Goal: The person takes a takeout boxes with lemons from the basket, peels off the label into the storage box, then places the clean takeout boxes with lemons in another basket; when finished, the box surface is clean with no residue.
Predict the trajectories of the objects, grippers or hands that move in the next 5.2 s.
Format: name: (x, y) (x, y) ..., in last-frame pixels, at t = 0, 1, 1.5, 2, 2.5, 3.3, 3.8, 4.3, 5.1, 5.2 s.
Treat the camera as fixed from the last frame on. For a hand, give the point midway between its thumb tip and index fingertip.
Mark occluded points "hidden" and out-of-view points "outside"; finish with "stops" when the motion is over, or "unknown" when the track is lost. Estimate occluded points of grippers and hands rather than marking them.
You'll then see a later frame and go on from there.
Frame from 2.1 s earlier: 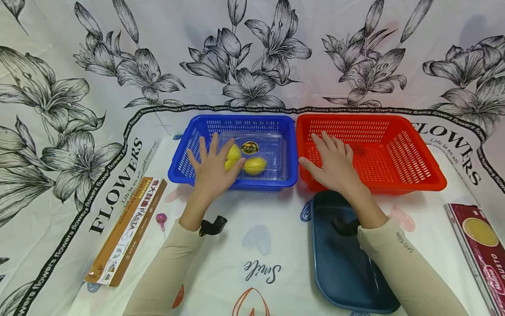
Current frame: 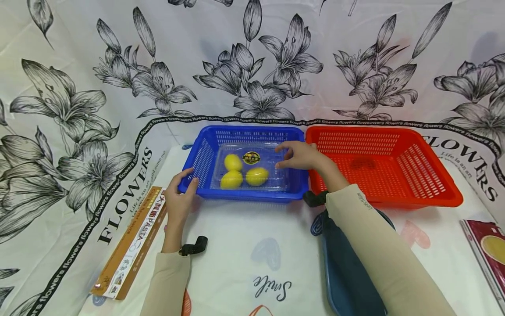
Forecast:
clear plastic takeout box with lemons: (250, 167) (245, 166) (242, 166) (239, 167) (240, 167) (253, 164) (266, 155) (278, 157) (294, 199) (294, 206)
round black and gold label sticker: (251, 158) (244, 157) (241, 157) (237, 158) (239, 157) (249, 154) (265, 145) (279, 146) (297, 191) (296, 199)
right hand: (270, 158) (263, 149) (259, 150) (259, 151) (258, 150) (269, 144) (289, 135) (310, 137) (335, 187) (333, 194)

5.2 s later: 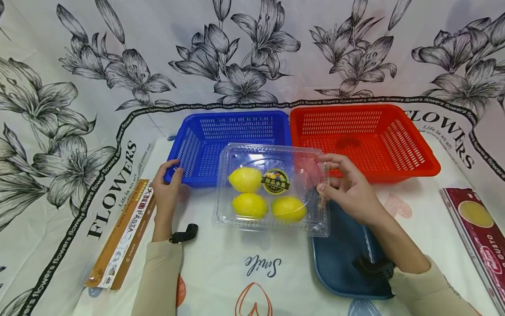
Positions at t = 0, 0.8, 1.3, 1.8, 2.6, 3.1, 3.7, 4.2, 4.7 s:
clear plastic takeout box with lemons: (274, 189) (256, 229) (252, 225) (253, 225) stops
round black and gold label sticker: (275, 182) (256, 220) (251, 215) (252, 215) (256, 212) stops
left hand: (172, 164) (172, 164) (172, 164) (172, 163) (171, 160) (219, 181) (234, 213) (236, 216) (236, 218)
right hand: (312, 174) (295, 208) (283, 208) (281, 208) (284, 206) (268, 204) (244, 228) (247, 230) (248, 216)

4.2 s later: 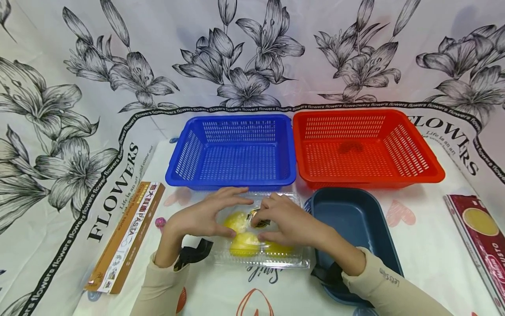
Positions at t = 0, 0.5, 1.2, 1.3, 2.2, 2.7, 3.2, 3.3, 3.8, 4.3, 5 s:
round black and gold label sticker: (256, 219) (259, 219) (259, 218) (259, 218) (298, 207) (330, 207) (334, 213) (335, 215) (337, 218) (335, 218) (335, 224)
right hand: (249, 234) (251, 221) (250, 222) (251, 221) (293, 203) (328, 201) (334, 206) (333, 209) (333, 215) (335, 217) (335, 205)

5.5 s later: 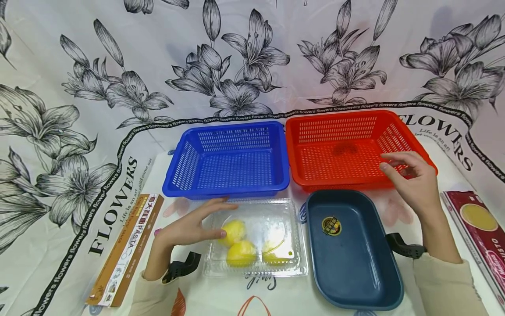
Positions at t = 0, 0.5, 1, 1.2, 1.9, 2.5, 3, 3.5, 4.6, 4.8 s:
clear plastic takeout box with lemons: (256, 238) (256, 238) (256, 238) (256, 237) (258, 236) (260, 225) (295, 182) (328, 161) (356, 140) (358, 138)
left hand: (226, 222) (220, 222) (220, 222) (220, 221) (217, 221) (211, 211) (244, 167) (283, 142) (321, 119) (323, 119)
right hand: (378, 162) (382, 159) (404, 161) (407, 161) (410, 159) stops

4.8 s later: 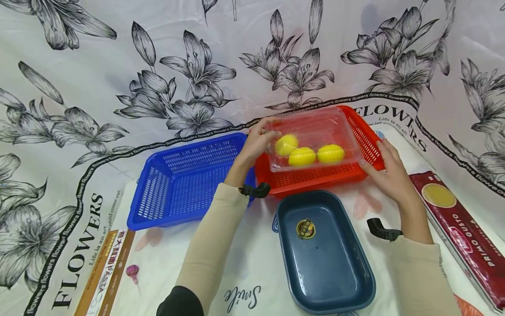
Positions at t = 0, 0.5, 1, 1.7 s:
left hand: (276, 125) (279, 128) (288, 130) (290, 135)

